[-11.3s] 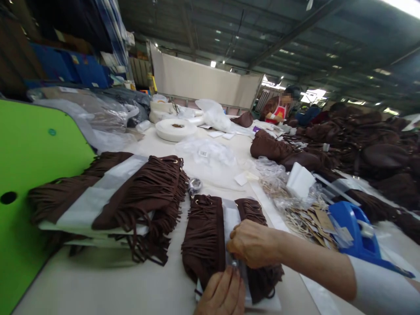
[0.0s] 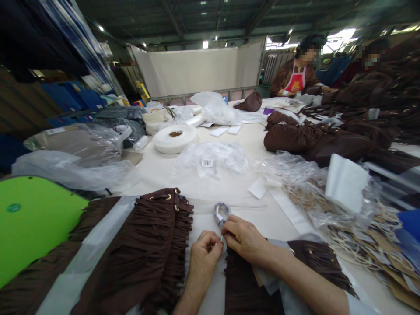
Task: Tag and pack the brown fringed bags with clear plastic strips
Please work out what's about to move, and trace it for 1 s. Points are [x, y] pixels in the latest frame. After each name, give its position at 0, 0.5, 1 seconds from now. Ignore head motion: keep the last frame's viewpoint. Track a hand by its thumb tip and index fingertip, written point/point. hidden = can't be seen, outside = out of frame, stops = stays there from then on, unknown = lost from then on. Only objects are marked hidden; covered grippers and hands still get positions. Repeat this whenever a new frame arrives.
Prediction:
cardboard hang tag with string: [262, 277] [246, 260] [244, 261]
left hand: [222, 242]/[220, 247] [217, 238]/[216, 240] [216, 260]/[215, 257]
right hand: [227, 234]/[222, 238] [241, 255]/[246, 246] [237, 255]/[238, 259]

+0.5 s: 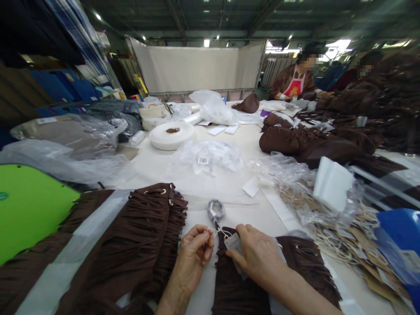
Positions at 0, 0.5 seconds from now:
left hand: [211, 232]/[209, 234] [208, 251]/[207, 249]
right hand: [233, 249]/[238, 241] [229, 249]/[230, 252]

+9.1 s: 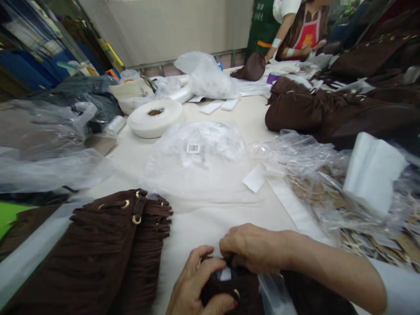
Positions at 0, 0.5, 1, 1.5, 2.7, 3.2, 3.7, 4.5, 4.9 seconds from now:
cardboard hang tag with string: hidden hidden hidden hidden [183, 285] [187, 271] outside stops
right hand: [237, 265]/[227, 263] [260, 270]/[246, 265] unknown

